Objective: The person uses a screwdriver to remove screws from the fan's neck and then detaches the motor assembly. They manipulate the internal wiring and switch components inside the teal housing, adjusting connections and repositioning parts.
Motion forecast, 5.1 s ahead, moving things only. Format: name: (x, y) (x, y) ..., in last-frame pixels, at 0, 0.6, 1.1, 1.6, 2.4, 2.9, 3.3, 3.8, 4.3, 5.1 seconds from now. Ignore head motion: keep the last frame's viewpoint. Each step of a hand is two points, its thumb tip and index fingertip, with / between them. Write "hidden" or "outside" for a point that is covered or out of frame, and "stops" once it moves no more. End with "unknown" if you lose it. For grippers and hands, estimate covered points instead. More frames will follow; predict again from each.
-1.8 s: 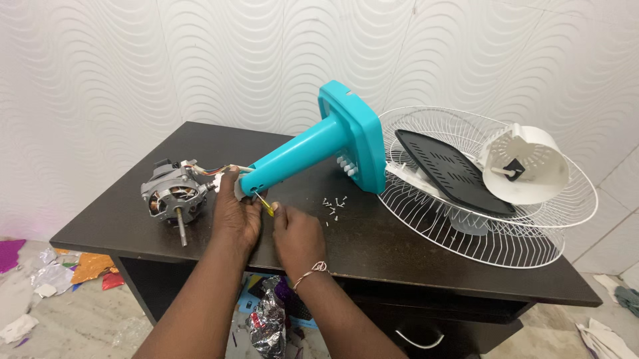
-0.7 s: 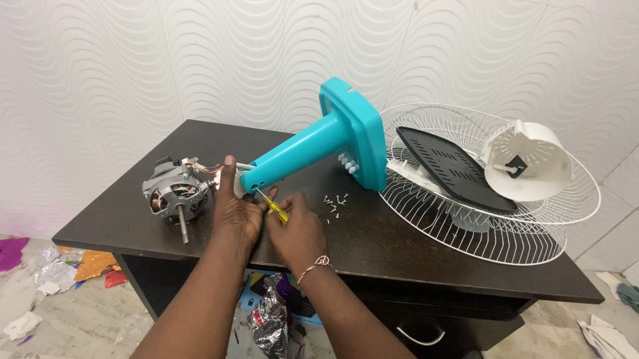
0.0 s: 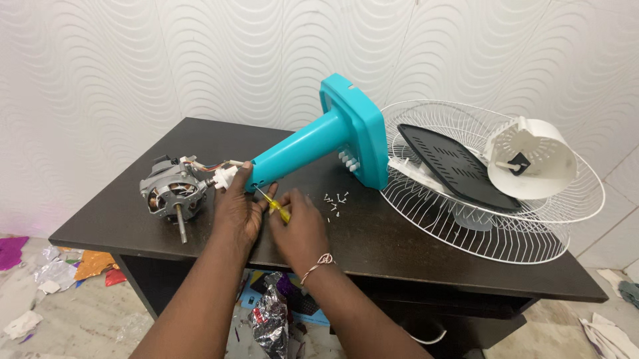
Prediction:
yellow-handled screwdriver: (278, 207) (269, 197) (264, 198) (261, 198) (259, 200) (259, 200) (264, 203) (260, 202) (259, 200) hidden
right hand: (274, 212)/(284, 205) (265, 204)/(275, 209) (255, 200)/(266, 204) (255, 203)/(262, 211) (263, 196)/(261, 212) (261, 200)/(266, 207) (269, 192)/(253, 208) (257, 207)/(257, 213) (261, 210)/(255, 212) (267, 208)/(271, 200)

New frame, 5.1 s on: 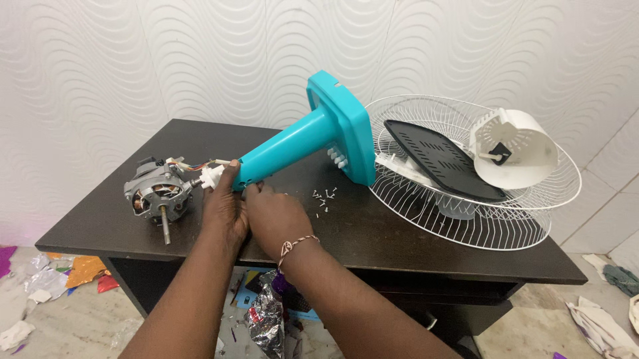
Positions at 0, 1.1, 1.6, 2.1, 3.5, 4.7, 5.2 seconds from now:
yellow-handled screwdriver: hidden hidden (250, 195) (256, 210) (293, 208) (296, 210) (298, 205)
left hand: (236, 165)/(227, 170) (235, 165)/(228, 171) (236, 165)/(235, 169) (236, 165)/(235, 172) (236, 169)/(221, 172) (223, 193)/(215, 190) (192, 250)/(180, 223)
right hand: (257, 205)/(260, 198) (241, 192)/(238, 204) (248, 193)/(250, 199) (255, 196)/(246, 202) (291, 216)/(296, 203) (289, 205)/(290, 195) (292, 203)/(292, 194)

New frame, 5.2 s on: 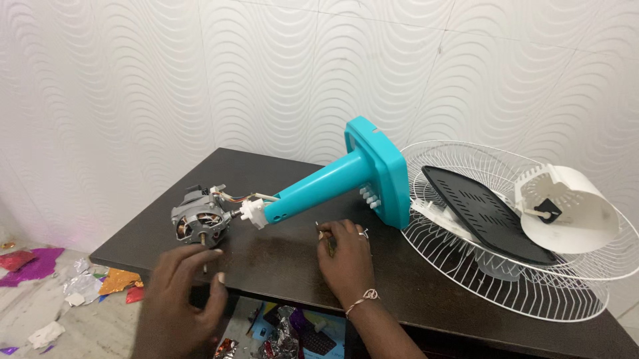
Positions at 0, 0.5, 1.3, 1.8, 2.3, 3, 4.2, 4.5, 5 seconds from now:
teal fan stand: (354, 173) (354, 175) (347, 168) (343, 171) (350, 188) stops
grey metal fan motor: (201, 218) (206, 222) (208, 224) (207, 221) (216, 216) stops
left hand: (225, 278)/(217, 251) (228, 255)/(201, 186) (232, 244)/(201, 197) (197, 240)/(201, 204) (254, 217)/(250, 210) (246, 216)/(246, 207) (221, 207)/(219, 202) (237, 220)/(236, 204) (236, 209)/(234, 200)
right hand: (322, 239)/(322, 230) (310, 205)/(347, 202) (323, 173)/(331, 182) (327, 180)/(333, 183) (342, 200)/(342, 198) (342, 208)/(341, 216) (257, 224)/(259, 215) (259, 221)/(262, 214) (264, 214)/(263, 207)

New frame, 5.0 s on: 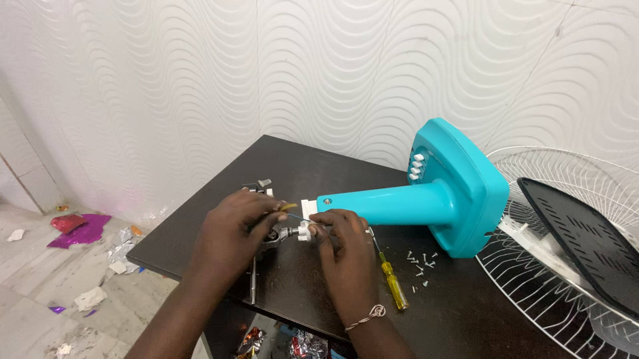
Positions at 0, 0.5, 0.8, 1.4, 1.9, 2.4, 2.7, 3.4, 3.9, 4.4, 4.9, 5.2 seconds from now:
left hand: (282, 218)/(280, 206) (263, 214)/(273, 200) (259, 222)/(260, 197) (299, 242)/(301, 220) (294, 232)/(304, 217) (298, 231)/(302, 220) (295, 224)/(301, 212) (302, 230)/(299, 221) (306, 230)/(305, 219) (300, 233)/(301, 219) (295, 231)/(294, 217) (287, 226)/(284, 214)
right hand: (314, 228)/(314, 218) (304, 241)/(316, 233) (287, 252)/(314, 202) (312, 239)/(313, 226) (311, 237)/(322, 221) (319, 234)/(325, 223) (317, 232)/(324, 223) (318, 233)/(319, 222) (340, 228)/(349, 210) (451, 242)/(485, 231) (451, 243)/(499, 224) (447, 249)/(485, 226)

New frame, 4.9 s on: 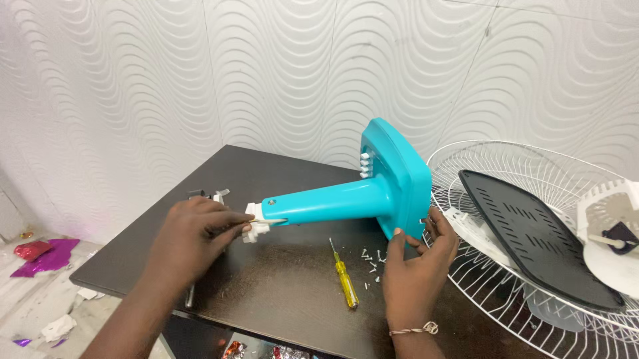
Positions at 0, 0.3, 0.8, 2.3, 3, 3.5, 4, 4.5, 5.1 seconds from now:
teal fan stand: (366, 198) (363, 202) (371, 213) (345, 210) (334, 210) (338, 208) (349, 208) (364, 205) (359, 199)
grey metal fan motor: (204, 199) (204, 199) (204, 199) (204, 199) (204, 199) (204, 199) (204, 199) (185, 216) (196, 202)
left hand: (248, 232)/(248, 218) (239, 228)/(237, 216) (236, 224)/(233, 215) (218, 219)/(212, 213) (206, 223)/(199, 219) (208, 218)/(202, 213) (211, 219)/(207, 202) (189, 230)/(134, 243) (185, 209)/(163, 209)
right hand: (396, 230)/(436, 207) (395, 235)/(427, 211) (395, 246)/(427, 221) (386, 205)/(389, 196) (390, 198)/(387, 194) (368, 218)/(380, 186) (383, 207)/(385, 192) (401, 222)/(393, 189) (377, 212)/(382, 204)

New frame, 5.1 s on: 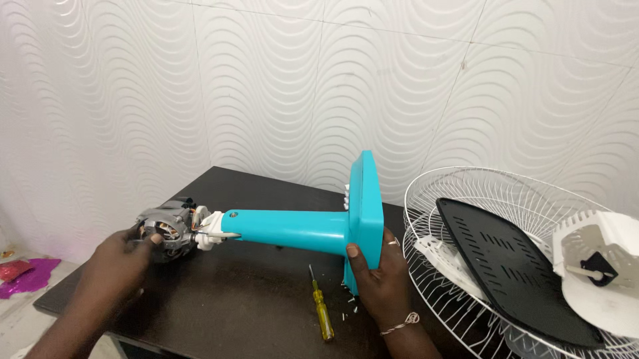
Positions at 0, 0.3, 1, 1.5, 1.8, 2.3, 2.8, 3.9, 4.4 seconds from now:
teal fan stand: (334, 229) (336, 215) (330, 208) (328, 204) (330, 223) (328, 228) (324, 232) (326, 241) (326, 241)
grey metal fan motor: (168, 229) (194, 179) (222, 183) stops
left hand: (158, 235)/(136, 235) (182, 188)/(170, 183) (209, 187)/(203, 186) (211, 192)/(201, 186) (201, 208)/(192, 189) (195, 228)/(173, 203) (198, 233)/(173, 203) (187, 236)/(170, 216) (234, 245)/(231, 225)
right hand: (351, 245)/(358, 234) (348, 236)/(361, 226) (324, 234)/(333, 224) (307, 241)/(321, 218) (301, 254)/(316, 248) (298, 263)/(315, 247) (302, 284)/(324, 239) (367, 268)/(372, 255) (370, 282)/(374, 252)

